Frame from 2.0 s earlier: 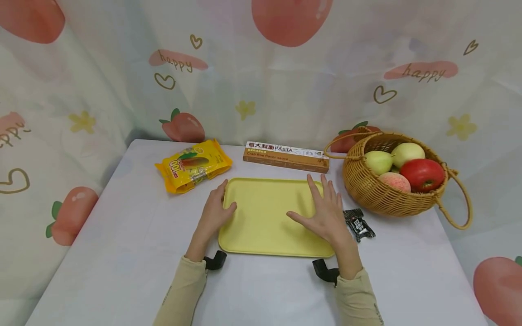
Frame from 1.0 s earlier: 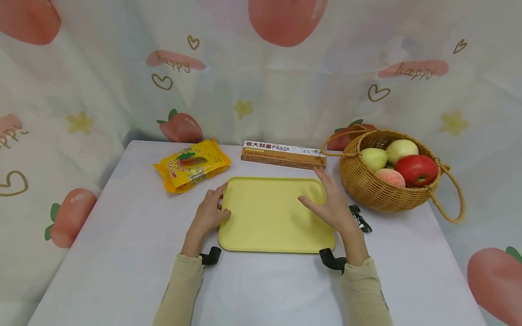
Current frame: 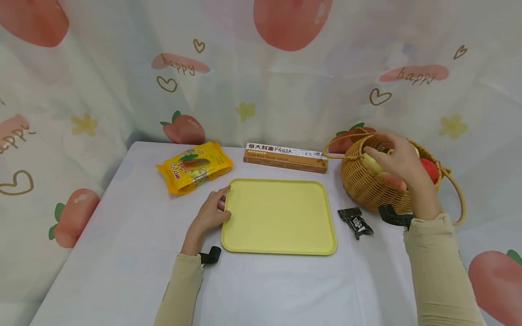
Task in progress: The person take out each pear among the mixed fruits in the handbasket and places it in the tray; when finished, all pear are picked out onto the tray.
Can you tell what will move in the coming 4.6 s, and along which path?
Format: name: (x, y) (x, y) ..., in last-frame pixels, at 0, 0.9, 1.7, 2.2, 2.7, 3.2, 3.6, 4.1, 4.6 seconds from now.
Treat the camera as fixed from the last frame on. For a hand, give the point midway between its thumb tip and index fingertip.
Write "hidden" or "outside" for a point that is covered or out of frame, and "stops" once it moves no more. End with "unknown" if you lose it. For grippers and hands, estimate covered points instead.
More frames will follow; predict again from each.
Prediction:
pale green pear: (372, 164) (372, 164) (373, 160) (379, 150) (374, 139) (328, 154) (293, 174) (263, 185) (243, 186)
right hand: (377, 141) (378, 147) (377, 155) (384, 143) (380, 131) (336, 148) (300, 168) (269, 179) (251, 181)

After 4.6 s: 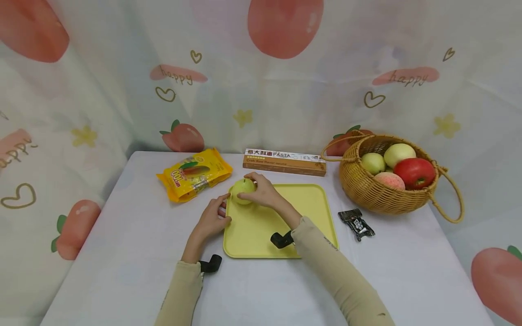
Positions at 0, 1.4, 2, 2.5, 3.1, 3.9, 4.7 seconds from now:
right hand: (251, 185) (310, 146) (370, 131) (401, 141) (398, 144) (407, 152) unknown

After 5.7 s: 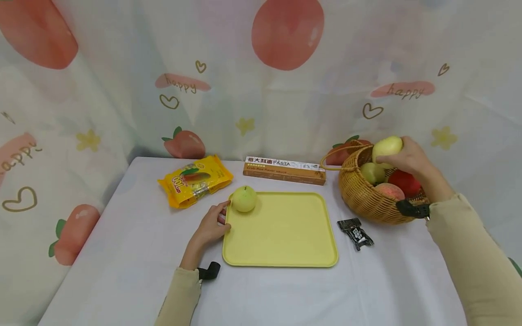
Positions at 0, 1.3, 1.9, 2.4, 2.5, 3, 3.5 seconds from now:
pale green pear: (387, 151) (316, 166) (286, 185) (273, 196) (272, 197) stops
right hand: (394, 149) (323, 166) (293, 184) (281, 194) (280, 195) (278, 193) (283, 184)

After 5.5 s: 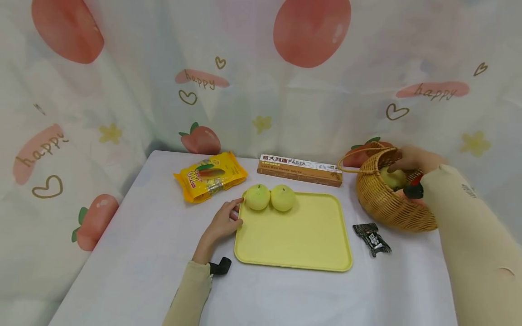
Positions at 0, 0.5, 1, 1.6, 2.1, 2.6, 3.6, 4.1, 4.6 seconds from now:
pale green pear: (393, 177) hidden hidden (395, 168) (396, 162) (399, 167) (375, 160) (342, 173) (321, 191)

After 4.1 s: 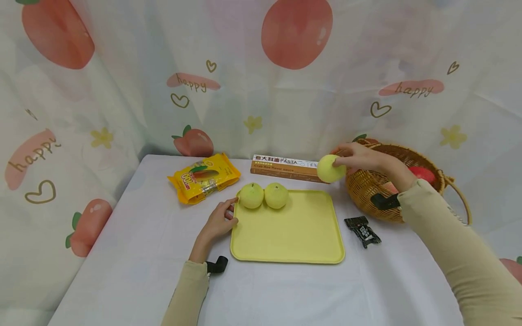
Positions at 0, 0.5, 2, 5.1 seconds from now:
pale green pear: (331, 168) (312, 187) (302, 195) (302, 195)
right hand: (340, 160) (319, 178) (337, 164) unknown

